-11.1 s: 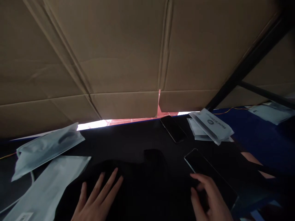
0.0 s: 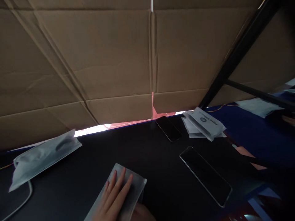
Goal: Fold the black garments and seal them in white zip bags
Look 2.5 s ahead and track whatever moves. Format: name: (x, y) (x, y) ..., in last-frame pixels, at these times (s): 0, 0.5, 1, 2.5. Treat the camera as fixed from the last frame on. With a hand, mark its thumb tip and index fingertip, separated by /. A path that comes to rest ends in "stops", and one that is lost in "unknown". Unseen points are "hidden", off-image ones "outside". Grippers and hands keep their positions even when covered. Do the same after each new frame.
white zip bag: (118, 198) (127, 196) (136, 194) (114, 195)

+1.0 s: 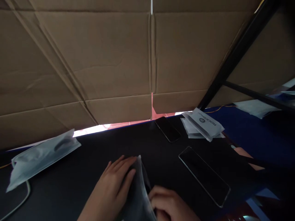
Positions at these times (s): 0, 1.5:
white zip bag: (135, 195) (112, 196)
left hand: (130, 173)/(137, 160) (136, 202)/(132, 170)
right hand: (147, 216)/outside (161, 193)/(152, 187)

